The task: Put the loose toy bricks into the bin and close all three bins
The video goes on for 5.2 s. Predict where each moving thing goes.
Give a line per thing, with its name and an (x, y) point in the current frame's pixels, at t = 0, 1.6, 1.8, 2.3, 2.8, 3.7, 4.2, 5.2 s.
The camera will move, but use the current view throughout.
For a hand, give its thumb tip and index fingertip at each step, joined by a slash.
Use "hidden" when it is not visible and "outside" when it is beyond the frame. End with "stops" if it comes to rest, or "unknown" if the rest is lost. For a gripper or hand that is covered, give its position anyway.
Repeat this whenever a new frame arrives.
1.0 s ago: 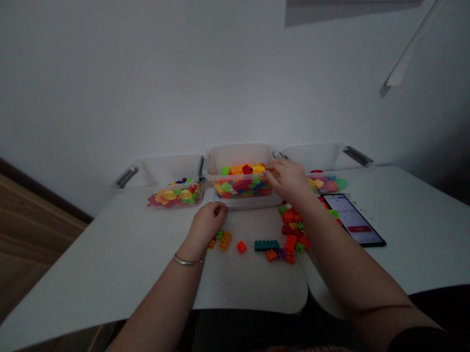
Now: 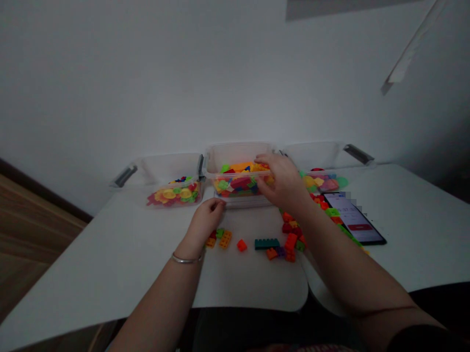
medium yellow brick: (225, 239) (243, 199) (263, 163) (255, 167) stops
small green brick: hidden hidden hidden hidden (206, 245) (206, 245) (215, 233) (232, 213)
oblong orange-red brick: hidden hidden hidden hidden (214, 233) (231, 223) (237, 217) (237, 217)
long lime green brick: hidden (220, 220) (220, 220) (220, 220) (220, 220) (238, 211) (248, 212) (248, 212)
left hand: (224, 203)/(227, 206) (219, 196)/(224, 201) (222, 198)/(226, 201) (222, 197)/(225, 200) (208, 195)/(211, 196) (206, 196)/(209, 196) (203, 194)/(206, 194) (214, 196)/(215, 197)
right hand: (259, 177)/(253, 162) (249, 201)/(241, 196) (268, 168)/(262, 163) (261, 174)/(260, 176) (236, 210)/(230, 207) (232, 254)/(229, 229) (220, 264)/(206, 242) (233, 215)/(230, 214)

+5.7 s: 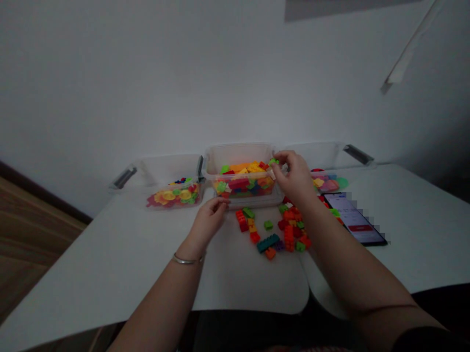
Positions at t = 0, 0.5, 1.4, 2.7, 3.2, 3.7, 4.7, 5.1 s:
oblong orange-red brick: (240, 216) (241, 217) (243, 217) (269, 162) (257, 169) hidden hidden hidden
left hand: (226, 204)/(230, 203) (235, 217)/(245, 213) (236, 221)/(242, 215) (233, 207)/(236, 205) (232, 208)/(237, 207) stops
right hand: (274, 164)/(273, 159) (268, 170)/(266, 176) (258, 179)/(251, 179) (277, 163)/(268, 158) (267, 170)/(257, 163) (259, 176)/(255, 173) (253, 213)/(245, 215) (251, 209)/(253, 210)

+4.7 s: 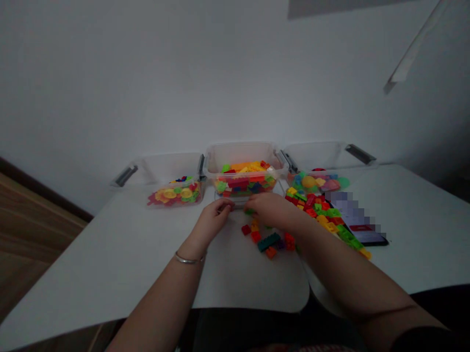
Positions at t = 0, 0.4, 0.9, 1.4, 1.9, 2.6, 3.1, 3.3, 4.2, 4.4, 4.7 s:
long lime green brick: (250, 211) (250, 212) (250, 211) (258, 176) hidden hidden hidden hidden hidden hidden hidden
small dark red brick: (246, 230) (246, 230) (246, 230) (246, 230) (246, 230) (246, 230) (246, 230) (246, 230) (244, 209) (263, 172) (275, 165)
right hand: (254, 212)/(245, 214) (252, 208)/(254, 209) (255, 211)/(254, 211) (266, 177)/(256, 174) (277, 172)/(265, 171) (266, 183)/(257, 165) (261, 189)/(251, 188) (252, 217)/(242, 217) (245, 213)/(239, 212) (264, 177)/(257, 172) (276, 166)/(270, 164)

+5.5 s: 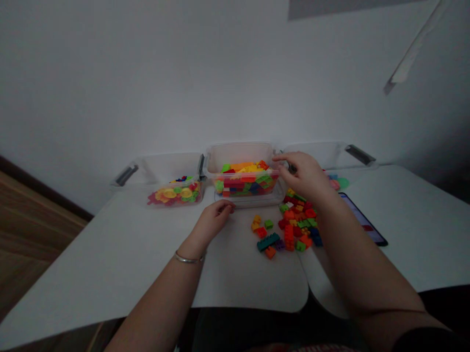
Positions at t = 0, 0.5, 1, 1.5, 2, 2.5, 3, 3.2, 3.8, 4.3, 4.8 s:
small yellow brick: (258, 219) (258, 219) (257, 216) (252, 207) (273, 163) hidden hidden hidden hidden hidden hidden
small yellow brick: (255, 226) (255, 226) (255, 226) (255, 226) (255, 226) (255, 226) (255, 226) (255, 226) (256, 224) (255, 221) (248, 191)
right hand: (278, 168)/(271, 162) (263, 209)/(254, 212) (254, 217)/(257, 214) (254, 210)/(248, 207) (277, 167)/(271, 168) (270, 178)/(270, 175) (274, 172)/(270, 166) (267, 181)/(262, 180) (255, 222)/(251, 222) (256, 220)/(252, 221) (254, 193)/(245, 191)

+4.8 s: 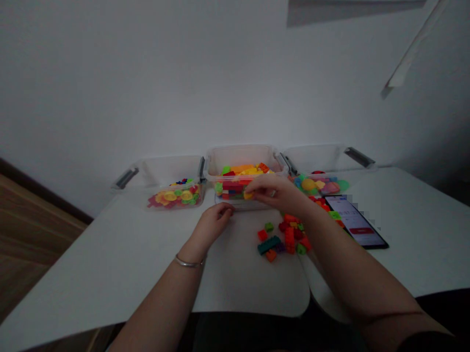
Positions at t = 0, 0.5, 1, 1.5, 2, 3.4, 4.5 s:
right hand: (254, 196)/(245, 194) (271, 174)/(263, 173) (263, 186)/(261, 180) (273, 172)/(265, 166) (265, 225)/(259, 221) (273, 170)/(266, 170) (271, 173)/(265, 160)

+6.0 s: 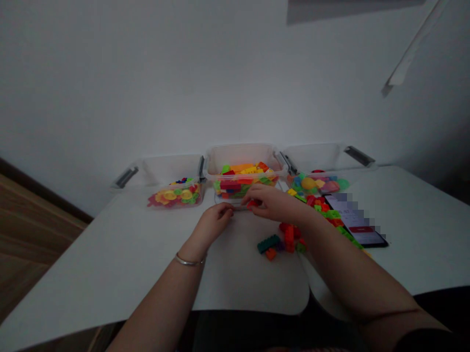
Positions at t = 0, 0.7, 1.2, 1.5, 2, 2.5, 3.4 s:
small orange-red brick: (251, 203) (271, 167) hidden hidden hidden hidden hidden
long teal brick: (269, 243) (269, 243) (269, 243) (269, 243) (269, 243) (269, 243) (255, 216)
right hand: (252, 206)/(243, 206) (271, 169)/(265, 161) (267, 172)/(264, 170) (265, 174)/(263, 177) (271, 170)/(265, 160) (261, 228)/(254, 225) (256, 220)/(252, 216)

